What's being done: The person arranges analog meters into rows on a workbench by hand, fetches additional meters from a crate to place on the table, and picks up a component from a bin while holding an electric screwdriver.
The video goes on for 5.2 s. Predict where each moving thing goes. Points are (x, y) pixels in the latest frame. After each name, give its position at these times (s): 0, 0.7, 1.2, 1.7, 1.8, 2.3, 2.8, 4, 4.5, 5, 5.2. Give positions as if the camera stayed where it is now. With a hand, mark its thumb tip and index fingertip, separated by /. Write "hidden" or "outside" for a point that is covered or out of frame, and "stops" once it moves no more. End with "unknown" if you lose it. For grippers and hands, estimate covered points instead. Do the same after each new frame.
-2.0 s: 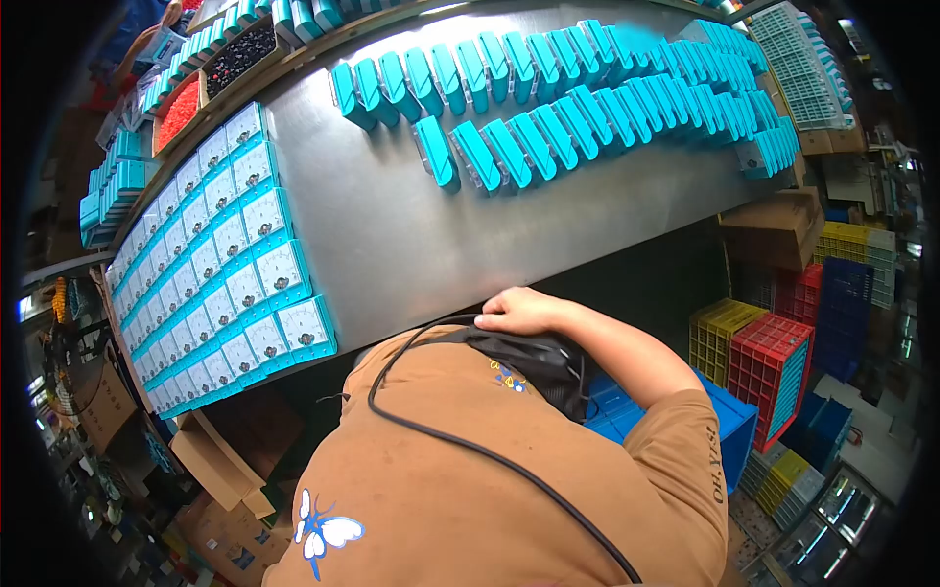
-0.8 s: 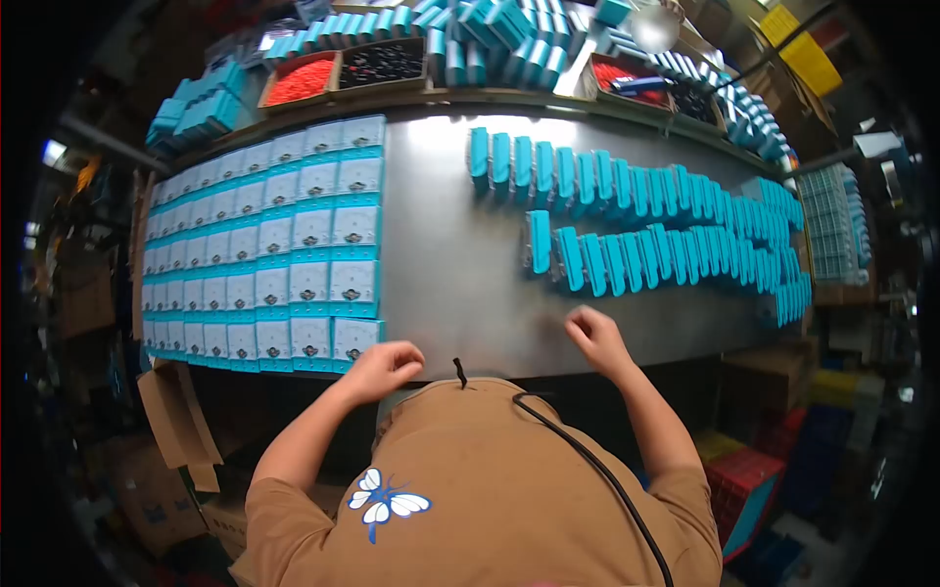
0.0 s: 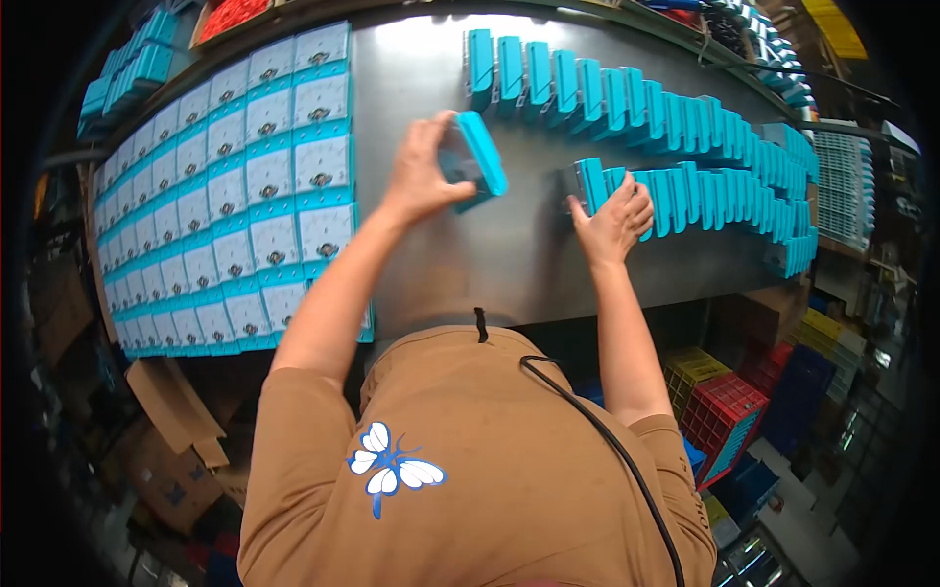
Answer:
teal analog meter: (474, 158) (403, 299) (405, 299) (395, 299) stops
teal analog meter: (617, 188) (442, 300) (458, 290) stops
teal analog meter: (590, 186) (471, 278) (518, 286) stops
teal analog meter: (479, 66) (479, 66) (479, 66) (480, 61) (481, 64) (395, 216) (399, 229) (386, 225) stops
teal analog meter: (538, 76) (538, 76) (538, 76) (538, 76) (538, 76) (517, 66) (452, 216) stops
teal analog meter: (508, 72) (508, 72) (508, 72) (508, 72) (508, 72) (483, 80) (519, 205) (517, 216) stops
teal analog meter: (564, 84) (564, 84) (564, 84) (564, 84) (564, 84) (564, 84) (564, 84) (386, 157) stops
teal analog meter: (614, 100) (614, 100) (614, 100) (614, 100) (614, 100) (614, 100) (614, 100) (546, 85) (448, 148) stops
teal analog meter: (590, 92) (590, 92) (590, 92) (590, 92) (590, 92) (590, 92) (590, 92) (509, 93) (516, 141) stops
left hand: (469, 185)/(457, 118) (403, 314)/(409, 263) (405, 318)/(425, 265) (475, 79)/(464, 31) (475, 82)/(462, 31) (384, 227)/(406, 174) (389, 243)/(417, 185) (381, 171)/(403, 115) (381, 172)/(419, 108) (572, 200)/(591, 146) (627, 219)/(627, 162)
right hand: (576, 201)/(632, 174) (484, 286)/(497, 267) (524, 294)/(558, 269) (514, 63)/(564, 50) (500, 59)/(565, 48) (483, 93)/(524, 48) (526, 201)/(540, 191) (515, 96)/(560, 68) (523, 137)/(546, 133) (658, 191)/(691, 177) (661, 196)/(697, 183)

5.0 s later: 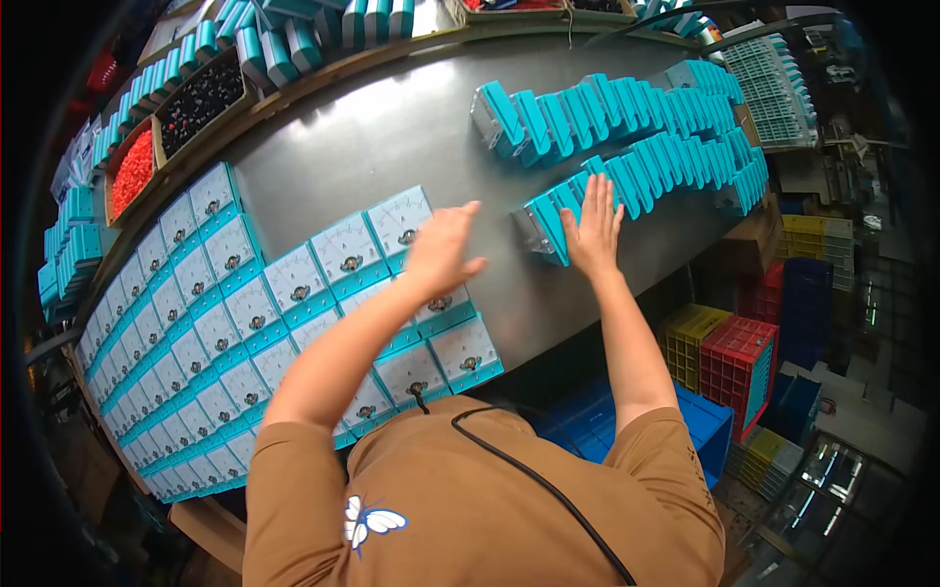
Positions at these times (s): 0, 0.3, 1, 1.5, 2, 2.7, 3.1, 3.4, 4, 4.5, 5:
teal analog meter: (543, 230) (549, 226) (272, 222) stops
teal analog meter: (590, 202) (590, 202) (438, 126) (321, 188) stops
teal analog meter: (566, 211) (566, 211) (391, 146) (367, 145) (378, 165) stops
teal analog meter: (498, 116) (498, 116) (498, 116) (498, 116) (498, 116) (414, 78) (248, 163) stops
teal analog meter: (555, 125) (555, 125) (555, 125) (555, 125) (555, 125) (551, 112) (472, 74) (312, 133) (295, 132) stops
teal analog meter: (530, 125) (530, 125) (530, 125) (530, 125) (530, 125) (524, 120) (440, 86) (289, 105) (350, 109) stops
left hand: (476, 261)/(474, 201) (543, 251)/(521, 195) (290, 231)/(260, 187) (288, 228)/(255, 196) (287, 217)/(258, 193) (427, 102)/(387, 51) (257, 182)/(249, 134) (264, 177)/(247, 143) (265, 176)/(247, 144) unknown
right hand: (563, 210)/(595, 177) (570, 212)/(605, 180) (393, 157)/(432, 104) (371, 139)/(396, 126) (458, 148)/(461, 114) (516, 135)/(566, 95) (453, 105)/(484, 47) (286, 108)/(324, 80) (368, 121)/(389, 93) (465, 223)/(461, 214) (485, 394)/(479, 394)

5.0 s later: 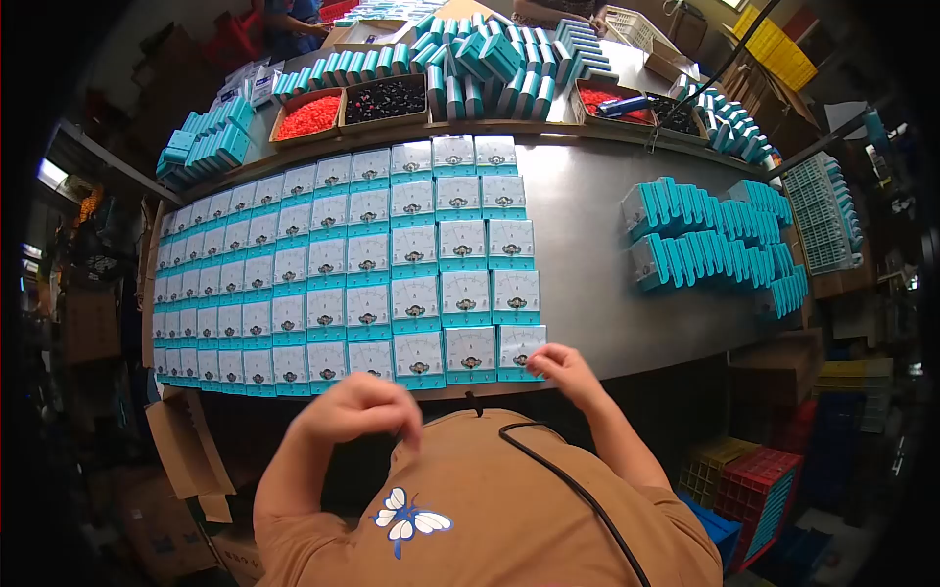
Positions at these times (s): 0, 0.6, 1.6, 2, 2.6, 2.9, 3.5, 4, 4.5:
teal analog meter: (496, 154) (496, 154) (496, 154) (498, 154) (601, 236) (605, 276) (603, 300) (609, 300) (612, 303)
left hand: (405, 421)/(417, 432) (424, 467)/(426, 467) (497, 169)/(480, 142) (480, 164)/(484, 134) (593, 244)/(580, 198) (579, 261)/(575, 245) (577, 272)/(579, 269) (571, 262)/(582, 268) (590, 274)/(588, 273)
right hand: (535, 359)/(528, 364) (489, 417)/(487, 410) (605, 260)/(597, 263) (562, 205)/(555, 210) (614, 228)/(601, 225) (619, 266)/(603, 264) (619, 288)/(602, 287) (626, 286)/(605, 284) (629, 290)/(606, 290)

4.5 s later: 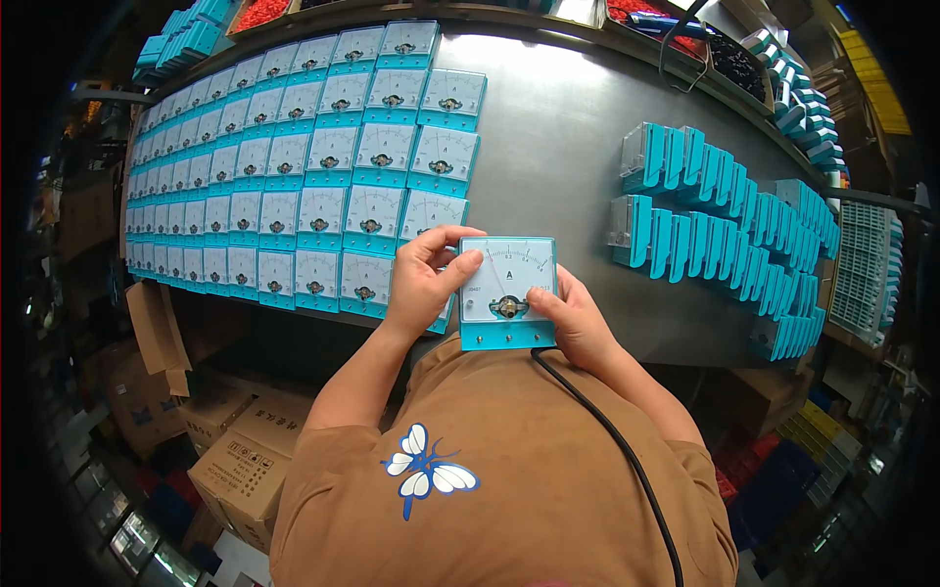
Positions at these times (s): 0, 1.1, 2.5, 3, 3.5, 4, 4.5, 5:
teal analog meter: (508, 292) (526, 294) (566, 274) (575, 214) (464, 43) stops
teal analog meter: (630, 229) (630, 229) (630, 229) (630, 229) (630, 229) (632, 229) (532, 269) (489, 303)
teal analog meter: (679, 247) (679, 247) (679, 247) (679, 247) (679, 247) (679, 247) (668, 227) (521, 319)
teal analog meter: (660, 242) (660, 242) (660, 242) (660, 242) (660, 242) (660, 242) (646, 231) (550, 306)
left hand: (474, 248)/(483, 240) (509, 252)/(524, 231) (554, 234)/(564, 219) (555, 232)/(599, 171) (442, 59)/(465, 16) (618, 243)/(631, 189) (523, 284)/(545, 230) (484, 319)/(510, 271)
right hand: (531, 287)/(514, 267) (556, 287)/(534, 268) (600, 284)/(580, 264) (600, 228)/(590, 215) (653, 248)/(643, 240) (653, 236)/(693, 225) (636, 244)/(685, 217) (567, 315)/(581, 305)

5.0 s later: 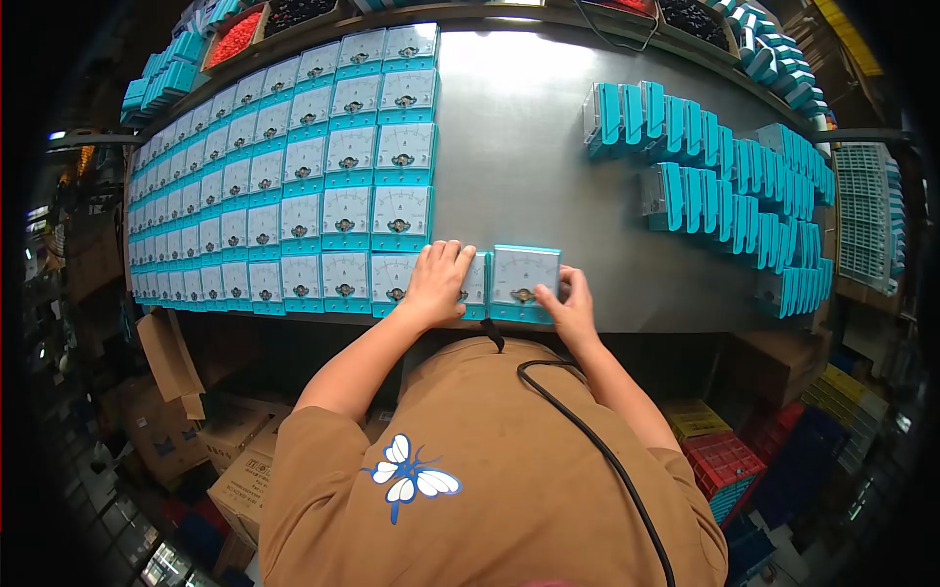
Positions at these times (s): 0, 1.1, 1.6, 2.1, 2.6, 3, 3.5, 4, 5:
teal analog meter: (499, 298) (520, 291) stops
teal analog meter: (526, 280) (574, 299) stops
teal analog meter: (601, 116) (525, 159) (466, 215) (465, 214) stops
teal analog meter: (652, 112) (649, 95) (508, 225) (520, 218) stops
teal analog meter: (630, 114) (625, 106) (532, 202) (580, 223) stops
teal analog meter: (673, 125) (673, 125) (673, 125) (673, 125) (670, 123) (486, 121) (465, 144) stops
teal analog meter: hidden hidden (709, 134) (709, 134) (709, 134) (689, 109) (510, 147) (524, 150) (524, 150)
teal analog meter: hidden hidden (692, 128) (692, 128) (692, 128) (669, 112) (558, 145) (580, 164) (580, 164)
teal analog meter: (662, 195) (662, 195) (662, 195) (662, 195) (662, 195) (662, 195) (662, 195) (662, 195) (472, 91)
teal analog meter: hidden hidden hidden (710, 198) (710, 198) (710, 198) (710, 198) (710, 198) (625, 150)
teal analog meter: hidden hidden hidden (693, 184) (693, 184) (693, 184) (693, 184) (693, 184) (621, 119)
left hand: (458, 301)/(477, 249) (518, 168)/(529, 117) (456, 228)/(476, 174) (467, 223)/(495, 180) (663, 144)/(658, 95) (484, 137)/(498, 92) (464, 161)/(488, 98) (528, 154)/(538, 107) (464, 102)/(480, 59)
right hand: (542, 286)/(558, 275) (609, 119)/(660, 89) (536, 202)/(558, 188) (593, 230)/(622, 209) (686, 117)/(720, 120) (660, 124)/(698, 97) (567, 136)/(580, 133) (658, 180)/(688, 161) (626, 125)/(654, 121)

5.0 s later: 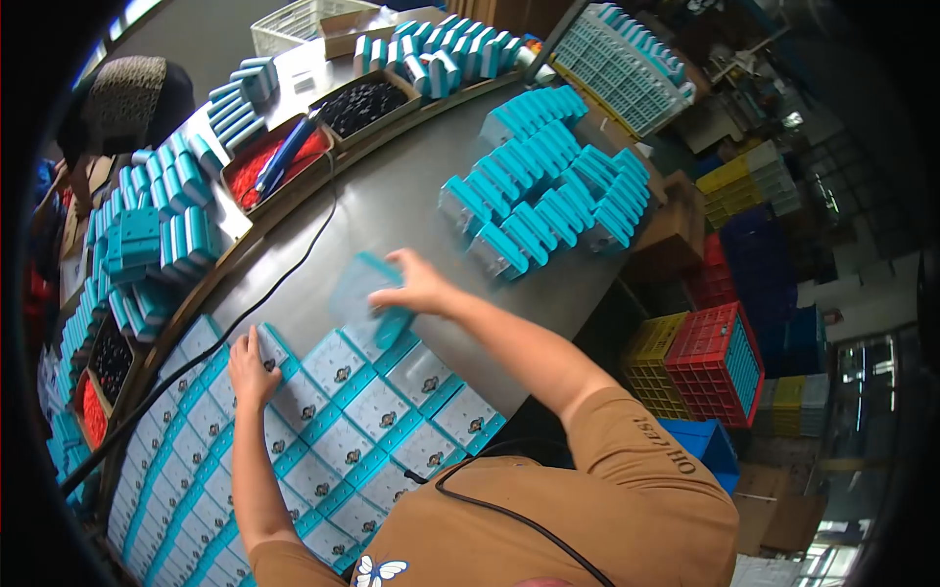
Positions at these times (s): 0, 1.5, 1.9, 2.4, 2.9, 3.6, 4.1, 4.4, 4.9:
teal analog meter: hidden (204, 347) (185, 338) (373, 457) (447, 458) (603, 345) (676, 225) (677, 185) (586, 110)
teal analog meter: (391, 313) (297, 323) (297, 323) (297, 323) (297, 323) hidden hidden hidden hidden
teal analog meter: (366, 296) (335, 290) (336, 291) (336, 291) (336, 291) hidden hidden hidden hidden
left hand: (271, 371)/(250, 328) (203, 371)/(176, 337) (190, 355)/(155, 339) (392, 493)/(308, 465) (392, 493)/(393, 460) (579, 338)/(580, 339) (638, 271)/(636, 272) (640, 241)/(636, 240) (618, 262)/(614, 261)
right hand: (373, 300)/(391, 258) (355, 286)/(367, 264) (357, 284)/(374, 258) (385, 444)/(373, 428) (464, 456)/(449, 439) (644, 328)/(616, 325) (700, 225)/(689, 226) (696, 184)/(689, 184) (600, 104)/(600, 108)

